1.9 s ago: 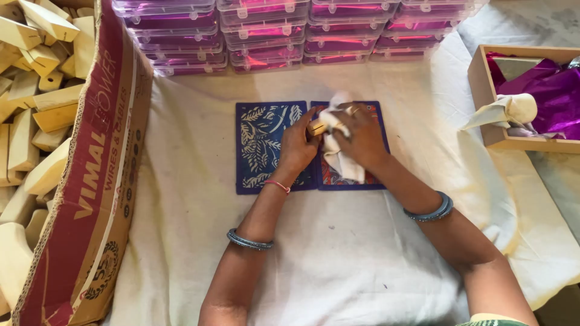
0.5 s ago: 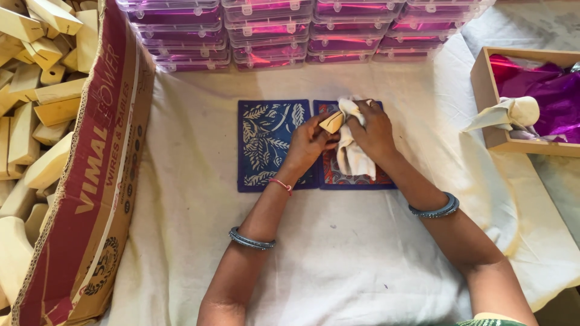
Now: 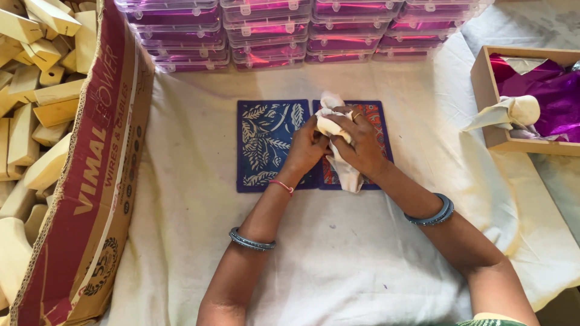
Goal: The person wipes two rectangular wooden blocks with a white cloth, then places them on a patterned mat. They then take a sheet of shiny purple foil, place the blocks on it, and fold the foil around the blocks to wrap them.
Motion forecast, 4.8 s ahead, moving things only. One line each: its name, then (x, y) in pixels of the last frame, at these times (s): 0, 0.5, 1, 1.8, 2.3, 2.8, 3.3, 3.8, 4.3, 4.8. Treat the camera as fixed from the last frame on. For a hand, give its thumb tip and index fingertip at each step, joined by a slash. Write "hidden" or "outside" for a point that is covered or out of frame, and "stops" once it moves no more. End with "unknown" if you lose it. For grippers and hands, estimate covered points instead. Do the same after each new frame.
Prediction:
white cloth: (340, 140) (351, 143) (345, 143) (332, 134) (337, 140) (314, 144) (325, 130) (327, 146) (332, 135) (323, 151)
short rectangular wooden block: (324, 129) (328, 123) (323, 128) (317, 122) (319, 136) (308, 121) (307, 137) (304, 124) (313, 135) (304, 125)
left hand: (325, 135)/(328, 116) (335, 127)/(330, 123) (332, 130)/(330, 121) (321, 129)/(321, 107) (316, 113)/(334, 117) (280, 105)/(311, 103) (290, 105)/(323, 107) (294, 108)/(306, 113) (305, 108)/(327, 115) (299, 107)/(312, 114)
right hand: (337, 137)/(327, 115) (350, 120)/(350, 105) (341, 131)/(332, 114) (331, 133)/(327, 107) (338, 125)/(341, 105) (316, 171)/(306, 156) (322, 146)/(312, 122) (328, 147)/(325, 130) (328, 136)/(325, 109) (327, 162)/(325, 144)

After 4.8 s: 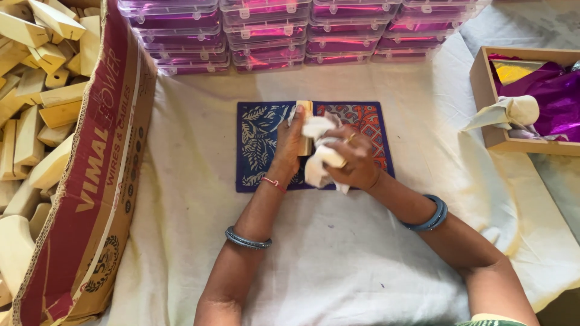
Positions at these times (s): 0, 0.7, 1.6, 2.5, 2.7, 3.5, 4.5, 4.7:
white cloth: (323, 152) (328, 143) (315, 138) (313, 141) (314, 145) (343, 147) (329, 139) (323, 139)
short rectangular wooden block: (304, 127) (312, 141) (303, 137) (296, 128) (303, 135) (325, 135) (315, 127) (307, 118)
left hand: (299, 109)/(312, 116) (315, 118)/(326, 123) (297, 114)/(311, 112) (286, 109)/(293, 111) (297, 116)/(300, 114) (322, 117)/(329, 139) (301, 108)/(326, 111) (288, 105)/(316, 100)
right hand: (326, 163)/(325, 145) (327, 134)/(329, 109) (317, 154)/(307, 127) (310, 166)/(296, 136) (319, 150)/(315, 124) (342, 120)/(350, 112) (332, 135)/(326, 111) (316, 160)/(304, 141)

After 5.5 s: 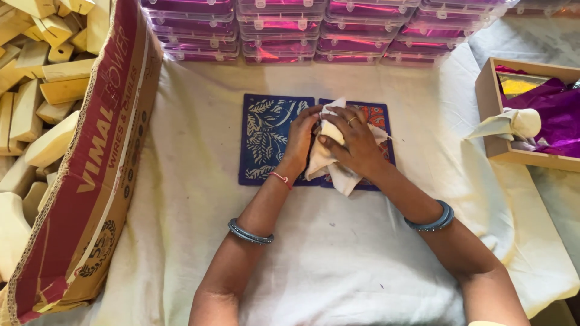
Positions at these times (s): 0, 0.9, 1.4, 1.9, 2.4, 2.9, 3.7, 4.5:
white cloth: (333, 148) (344, 153) (352, 162) (356, 144) (351, 136) (337, 143) (339, 140) (332, 139)
short rectangular wooden block: (317, 129) (333, 115) (328, 118) (336, 131) (329, 121) (323, 113) (318, 134) (310, 132)
left hand: (315, 116)/(323, 108) (338, 118)/(339, 115) (333, 120)/(327, 120) (343, 137)/(340, 120) (348, 149)/(341, 112) (325, 114)/(327, 100) (318, 112)/(331, 114) (306, 103)/(323, 112)
right hand: (322, 140)/(324, 115) (344, 125)/(349, 120) (340, 146)/(342, 131) (343, 130)/(337, 108) (338, 134)/(343, 123) (333, 138)/(331, 111) (337, 141)/(329, 116) (319, 154)/(314, 126)

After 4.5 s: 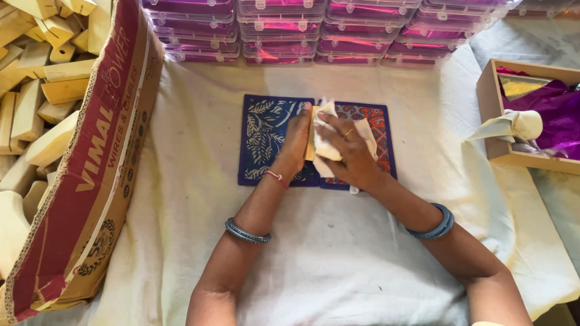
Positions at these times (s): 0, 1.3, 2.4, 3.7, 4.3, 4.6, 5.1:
white cloth: (333, 140) (338, 139) (351, 143) (337, 140) (345, 146) (346, 146) (376, 126)
short rectangular wooden block: (312, 133) (311, 126) (315, 119) (321, 144) (309, 124) (303, 122) (287, 113)
left hand: (308, 104)/(325, 113) (313, 108)/(314, 102) (310, 107)/(315, 102) (322, 112)/(335, 119) (297, 107)/(306, 101) (306, 103)/(304, 95) (292, 119)/(289, 94)
right hand: (321, 155)/(315, 127) (317, 162)/(320, 147) (324, 154)/(328, 127) (326, 143)/(333, 104) (319, 165)/(316, 128) (320, 159)/(320, 142) (353, 119)/(370, 105)

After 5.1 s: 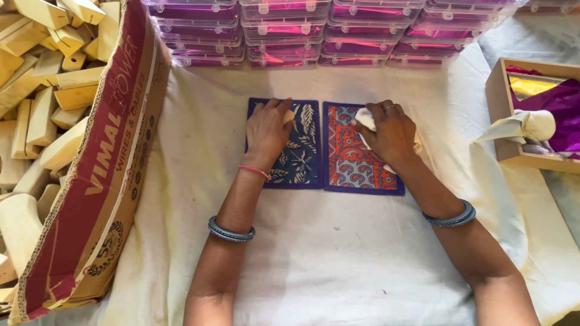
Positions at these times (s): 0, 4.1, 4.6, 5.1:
short rectangular wooden block: (287, 117) (274, 126) stops
left hand: (292, 123)/(289, 98) outside unknown

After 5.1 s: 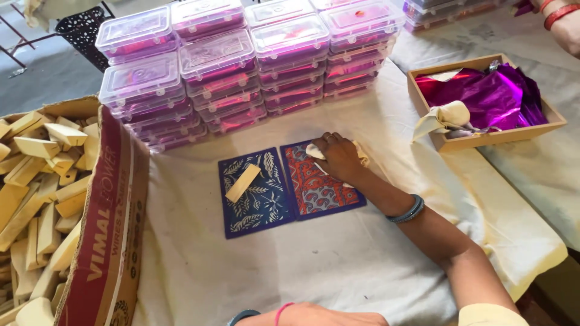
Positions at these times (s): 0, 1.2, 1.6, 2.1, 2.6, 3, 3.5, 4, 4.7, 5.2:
white cloth: (326, 155) (317, 154) (319, 154) (316, 156) (314, 157) (317, 156) (326, 149) (291, 182) (294, 176) (323, 151)
long contoured wooden block: (45, 290) (45, 290) outside outside outside (162, 159) (286, 162) (282, 155) (290, 157) (292, 158)
right hand: (312, 160)/(314, 143) (305, 155)/(308, 143) (304, 159)/(311, 143) (302, 162)/(309, 141) (312, 171)/(306, 152) (310, 162)/(314, 136) (321, 143)/(323, 133) (291, 184)/(287, 167) (296, 177)/(292, 165) (315, 148)/(317, 138)

